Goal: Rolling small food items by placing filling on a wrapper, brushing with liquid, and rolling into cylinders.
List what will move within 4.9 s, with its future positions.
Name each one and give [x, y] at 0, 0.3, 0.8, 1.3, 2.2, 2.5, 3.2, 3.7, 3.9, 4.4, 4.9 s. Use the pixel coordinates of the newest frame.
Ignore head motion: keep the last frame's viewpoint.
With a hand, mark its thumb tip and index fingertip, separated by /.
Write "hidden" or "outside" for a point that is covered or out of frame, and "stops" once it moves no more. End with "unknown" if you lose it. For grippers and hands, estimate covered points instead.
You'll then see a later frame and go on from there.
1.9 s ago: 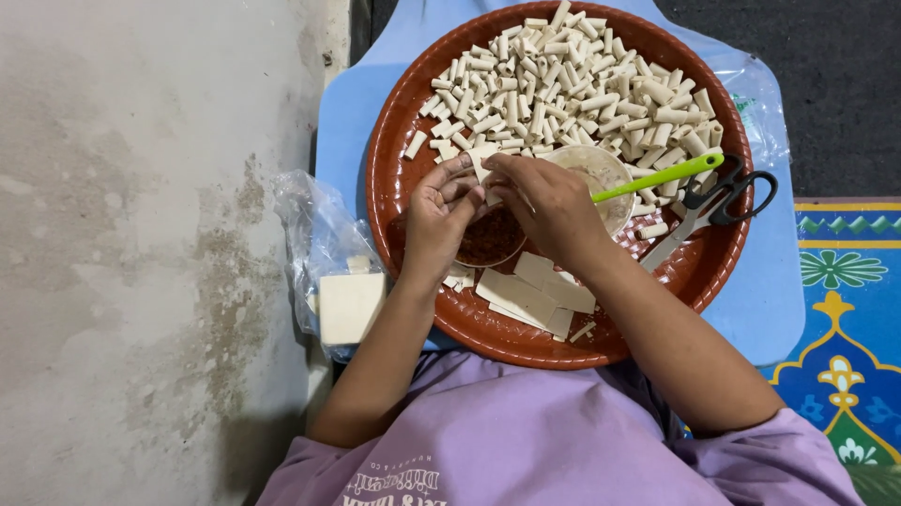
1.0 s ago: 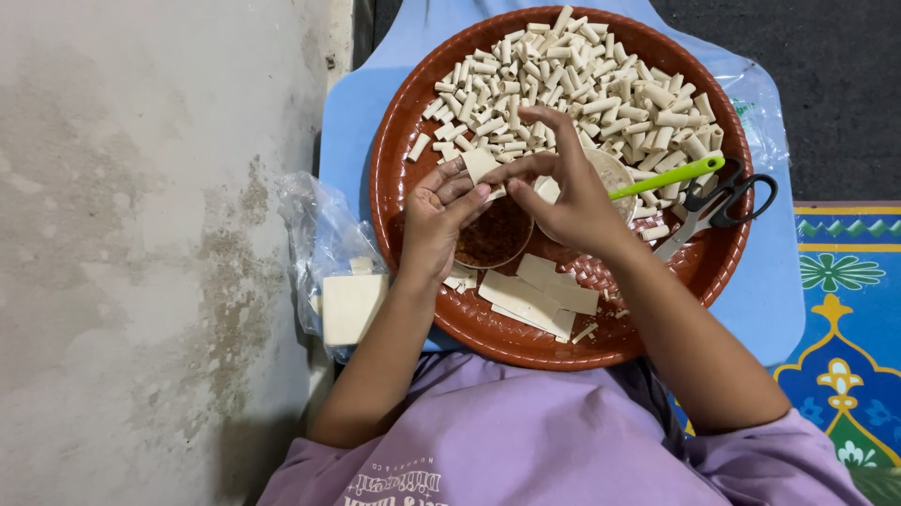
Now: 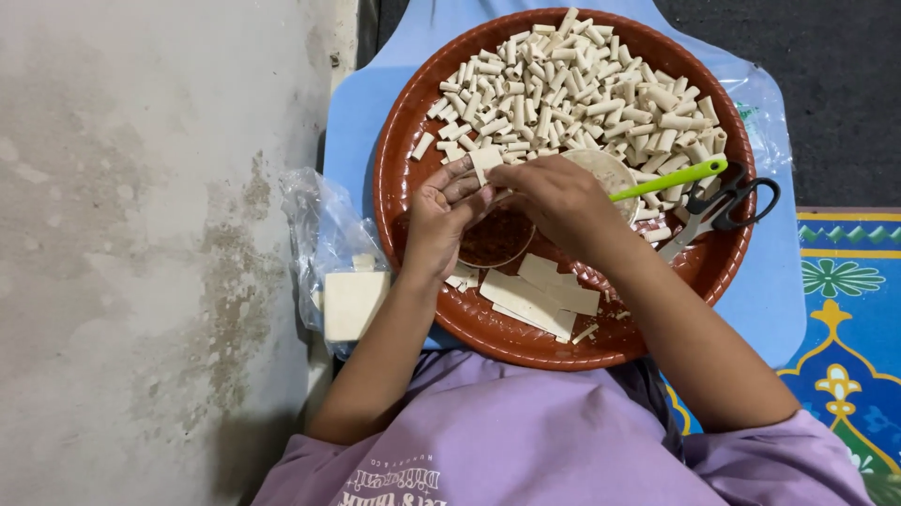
small cream pastry wrapper: [487, 164] [492, 166] [499, 175] [489, 179] [500, 174] [500, 182] [487, 183] [492, 178] [493, 179] [494, 179] [502, 174]
left hand: [485, 191]/[473, 162] [479, 185]/[474, 163] [498, 193]/[483, 168] [481, 184]/[446, 147] [499, 192]/[481, 166] [497, 190]/[481, 171] [477, 188]/[455, 154] [493, 191]/[456, 151] [491, 184]/[460, 149] stops
right hand: [510, 193]/[499, 170] [509, 188]/[501, 161] [515, 193]/[534, 129] [505, 196]/[505, 172] [514, 189]/[532, 146] [510, 197]/[546, 129] [505, 194]/[497, 173] [516, 186]/[511, 159] [507, 191]/[511, 163] [508, 188]/[512, 165] [513, 185]/[530, 137]

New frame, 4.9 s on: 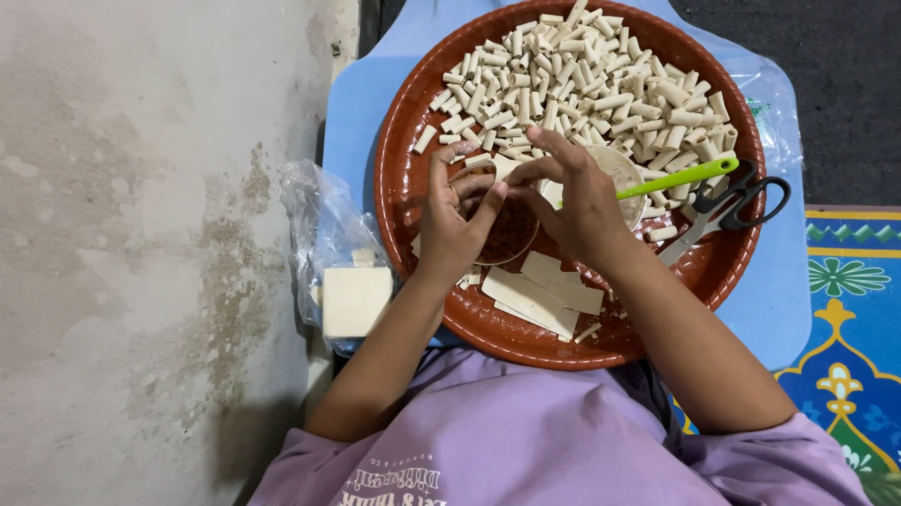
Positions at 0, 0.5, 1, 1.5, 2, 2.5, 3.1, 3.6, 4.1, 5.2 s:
small cream pastry wrapper: [505, 169] [502, 178] [507, 164] [511, 189] [524, 190] [504, 175] [504, 180] [506, 180] [516, 187] [529, 197]
green silicone brush: [663, 183] [663, 183] [663, 183] [663, 183] [663, 183] [641, 172] [611, 192] [646, 179] [670, 181] [662, 183]
left hand: [499, 187]/[467, 148] [493, 178]/[456, 145] [491, 185]/[454, 139] [492, 188]/[452, 143] [505, 191]/[463, 141] [481, 179]/[448, 144] [485, 181]/[463, 147] [491, 184]/[467, 148] [501, 192]/[472, 146] [506, 195]/[492, 153]
right hand: [516, 180]/[535, 131] [508, 193]/[519, 148] [512, 191]/[511, 160] [499, 213]/[504, 161] [500, 209]/[516, 153] [647, 168]/[704, 131] [607, 184]/[606, 180] [677, 163]/[680, 157] [710, 168]/[712, 162] [712, 170]/[716, 165]

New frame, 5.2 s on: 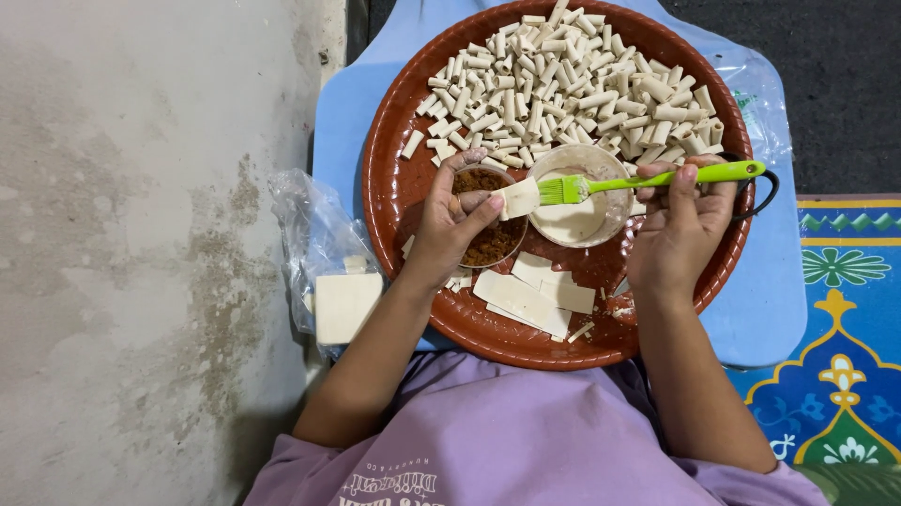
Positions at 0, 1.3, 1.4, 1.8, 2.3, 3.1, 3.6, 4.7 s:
small cream pastry wrapper: [517, 198] [511, 204] [513, 204] [524, 211] [538, 209] [535, 211] [529, 210] [511, 201]
left hand: [494, 197]/[479, 155] [511, 211]/[483, 157] [518, 217]/[487, 158] [535, 218]/[501, 174] [531, 218]/[498, 172] [524, 219]/[496, 168] [518, 209]/[489, 165] [501, 198]/[475, 165]
right hand: [698, 167]/[704, 161] [559, 205]/[615, 166] [522, 236]/[599, 166] [530, 233]/[589, 172] [539, 221]/[617, 148] [535, 230]/[619, 171] [540, 236]/[523, 193] [557, 233]/[510, 194]

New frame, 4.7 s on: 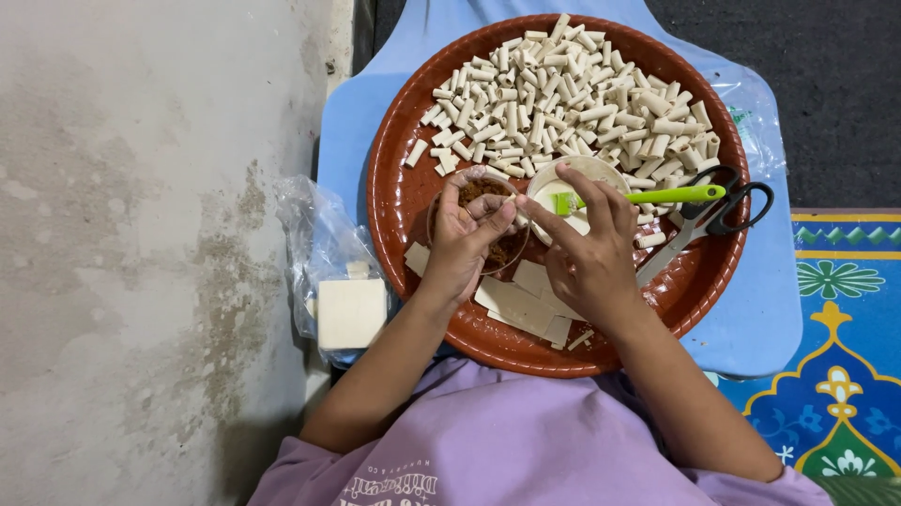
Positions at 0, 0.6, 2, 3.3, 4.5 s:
long cream pastry wrapper strip: [548, 290] [548, 290] [578, 294] [525, 182] [518, 183]
left hand: [508, 205]/[482, 172] [500, 198]/[476, 173] [556, 317]/[562, 309] [529, 216]/[523, 177] [524, 233]/[513, 164]
right hand: [561, 240]/[517, 201] [571, 239]/[536, 222] [643, 201]/[665, 186] [606, 215]/[576, 181] [570, 226]/[516, 184]

